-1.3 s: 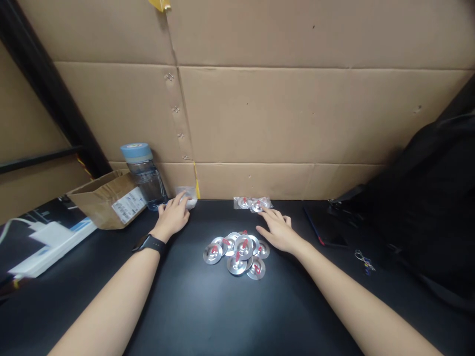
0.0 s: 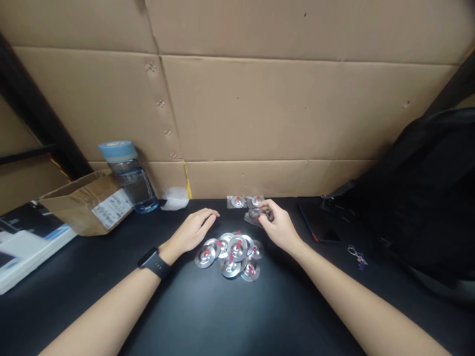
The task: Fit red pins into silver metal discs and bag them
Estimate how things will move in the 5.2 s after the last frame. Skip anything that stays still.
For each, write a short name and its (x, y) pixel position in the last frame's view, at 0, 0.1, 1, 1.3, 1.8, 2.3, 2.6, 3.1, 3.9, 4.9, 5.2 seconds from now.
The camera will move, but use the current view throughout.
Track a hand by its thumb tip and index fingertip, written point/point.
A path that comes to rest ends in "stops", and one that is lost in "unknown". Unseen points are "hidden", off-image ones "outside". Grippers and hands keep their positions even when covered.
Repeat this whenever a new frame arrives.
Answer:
clear plastic bag: (254, 217) (250, 217) (242, 232) (238, 235) (237, 229) (236, 228) (237, 229) (237, 221) (165, 193) (177, 194) (177, 194)
silver disc with red pin: (255, 216) (251, 217) (243, 235) (237, 249) (237, 288) stops
left hand: (216, 216)/(221, 217) (217, 215)/(222, 214) (240, 243)/(240, 233) (234, 230)/(234, 233) (232, 226)/(224, 214) (225, 225)/(234, 232) (228, 229)/(237, 210) (236, 257)/(250, 245) (167, 203)/(173, 204) (183, 210)/(186, 206) (183, 210)/(186, 207)
right hand: (261, 215)/(257, 210) (258, 218)/(255, 211) (252, 223)/(251, 222) (247, 230)/(247, 215) (248, 225)/(257, 217) (245, 232)/(237, 225) (244, 236)/(239, 210) (242, 238)/(245, 204) (245, 245)/(234, 215) (257, 222)/(256, 207) (258, 221)/(257, 209)

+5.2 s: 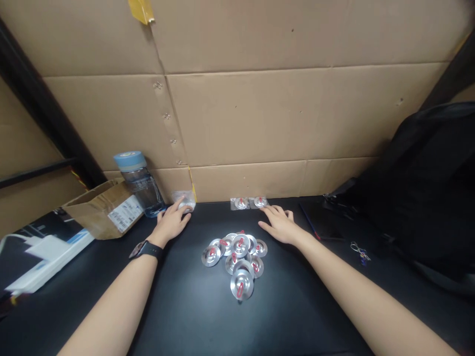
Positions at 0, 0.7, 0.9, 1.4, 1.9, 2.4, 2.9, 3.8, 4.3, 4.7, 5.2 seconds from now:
clear plastic bag: (259, 203) (260, 206) (262, 211) (251, 216) (241, 227) (238, 231) (237, 234) (238, 231) (237, 224) stops
silver disc with red pin: (260, 202) (261, 206) (262, 211) (253, 217) (243, 229) (241, 233) (240, 238) (243, 244) (250, 256) stops
left hand: (189, 213)/(192, 211) (186, 210)/(190, 207) (190, 211)/(195, 209) (234, 236)/(243, 222) (228, 230)/(237, 219) (240, 244)/(239, 216) (226, 220)/(232, 215) (236, 235)/(238, 227) (231, 224)/(230, 219) (232, 224)/(219, 224) (231, 227)/(241, 226)
right hand: (260, 221)/(260, 210) (265, 216)/(260, 205) (268, 216)/(261, 212) (253, 224)/(249, 213) (250, 236)/(246, 227) (252, 230)/(242, 226) (250, 231)/(239, 221) (251, 230)/(240, 218) (250, 229)/(242, 221) (253, 225)/(252, 224) (253, 224)/(249, 223)

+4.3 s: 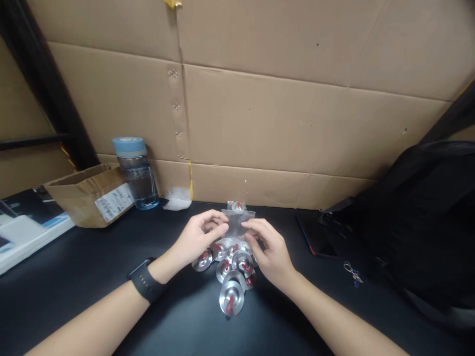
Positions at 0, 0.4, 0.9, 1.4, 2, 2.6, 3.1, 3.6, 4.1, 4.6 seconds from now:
clear plastic bag: (237, 229) (241, 231) (240, 233) (240, 235) (243, 234) (226, 221) (180, 196) stops
clear plastic bag: (237, 206) (237, 206) (237, 206) (237, 206) (237, 206) (237, 206) (237, 206) (237, 206) (237, 206) (243, 214)
silver disc with red pin: (238, 207) (238, 207) (238, 207) (238, 207) (238, 207) (238, 207) (238, 207) (238, 207) (238, 207) (246, 215)
left hand: (229, 228)/(228, 222) (230, 228)/(216, 227) (229, 231)/(240, 232) (231, 234)/(235, 213) (241, 260)/(246, 239) (220, 232)/(227, 233) (172, 213)/(182, 204) (177, 215)/(184, 204) (184, 210)/(184, 196) (183, 211)/(187, 192)
right hand: (248, 236)/(242, 226) (252, 232)/(251, 231) (253, 232)/(248, 230) (256, 233)/(256, 214) (245, 239)/(244, 213) (246, 243)/(242, 213) (245, 246)/(241, 213) (249, 225)/(245, 216) (244, 229)/(242, 216) (246, 231)/(243, 216)

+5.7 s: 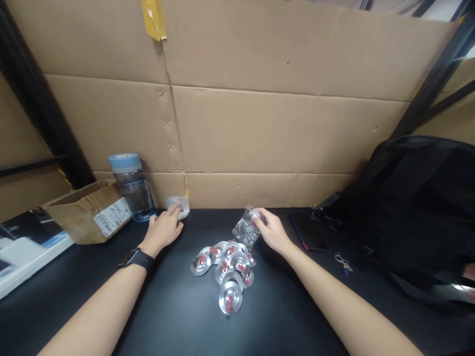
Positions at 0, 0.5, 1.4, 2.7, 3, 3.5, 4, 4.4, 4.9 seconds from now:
clear plastic bag: (247, 227) (236, 233) (247, 227) (233, 233) (184, 207) (177, 207) stops
silver disc with red pin: (254, 218) (239, 237) (236, 268) stops
left hand: (180, 221)/(184, 211) (231, 247)/(234, 235) (232, 251)/(243, 239) (235, 252)/(239, 252) (188, 218)/(190, 220) (173, 221)/(180, 212) (181, 212)/(185, 210) (183, 216)/(186, 209) (184, 216)/(185, 216)
right hand: (255, 217)/(251, 217) (244, 229)/(237, 223) (256, 220)/(257, 214) (245, 239)/(244, 235) (252, 231)/(248, 229) (250, 237)/(244, 235) (250, 238)/(241, 238) (246, 240)/(239, 240) (241, 243)/(235, 242)

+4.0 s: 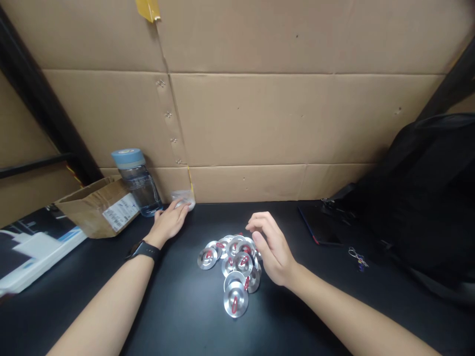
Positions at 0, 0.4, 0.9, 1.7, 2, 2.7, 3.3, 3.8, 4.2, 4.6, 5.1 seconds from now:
silver metal disc: hidden hidden hidden hidden hidden hidden (247, 244) (243, 233) (242, 238) (247, 245) (270, 218)
small red pin: hidden hidden hidden hidden hidden hidden hidden (246, 227) (243, 234) (239, 242) (214, 226)
left hand: (187, 207)/(191, 205) (189, 210)/(192, 204) (190, 210)/(191, 210) (186, 211)/(189, 208) (188, 210)/(189, 201) (195, 209)/(197, 203) (222, 241)/(224, 242) (233, 235)/(232, 231) (239, 245)/(240, 243) (235, 246)/(233, 250) (212, 226)/(207, 232)
right hand: (257, 233)/(247, 233) (253, 235)/(245, 235) (248, 238)/(241, 237) (243, 245)/(238, 247) (241, 247)/(234, 247) (246, 241)/(243, 239) (240, 250)/(238, 243) (246, 236)/(253, 244) (245, 245)/(257, 253) (248, 252)/(245, 250) (270, 224)/(262, 217)

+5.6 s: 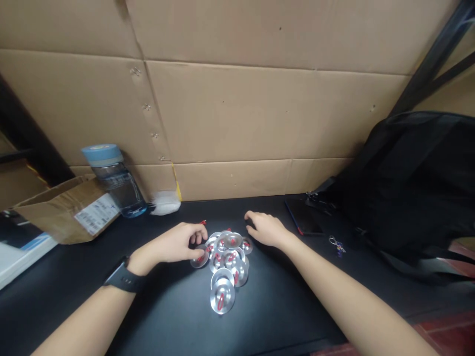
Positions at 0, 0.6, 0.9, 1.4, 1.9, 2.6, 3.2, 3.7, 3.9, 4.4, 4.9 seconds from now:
silver metal disc: (199, 256) (197, 242) (202, 233) (227, 243) (249, 209) (258, 219) (259, 220) (261, 220) (261, 220) (261, 220) hidden
silver metal disc: hidden hidden hidden hidden (234, 240) (234, 240) (229, 239) (228, 241) (228, 243) (235, 244) (258, 216)
small red pin: (199, 258) (198, 240) (207, 232) (231, 241) (198, 217) (200, 222) (201, 221) (201, 221) (201, 221) (201, 221) hidden
small red pin: hidden hidden hidden hidden (233, 239) (233, 239) (230, 239) (227, 237) (225, 244) (228, 244) (213, 223)
left hand: (204, 251)/(203, 245) (198, 240)/(193, 247) (201, 230)/(200, 237) (223, 237)/(221, 252) (199, 214)/(194, 223) (198, 218)/(195, 225) (214, 227)/(215, 231) (229, 241)/(228, 243) (228, 247)/(224, 251) (226, 246)/(224, 252) (208, 222)/(207, 226)
right hand: (250, 226)/(246, 220) (247, 224)/(245, 217) (233, 236)/(229, 224) (224, 254)/(216, 232) (247, 216)/(246, 201) (254, 220)/(254, 214) (238, 232)/(230, 239) (235, 236)/(228, 242) (233, 241)/(228, 246) (241, 239)/(239, 246) (260, 208)/(259, 219)

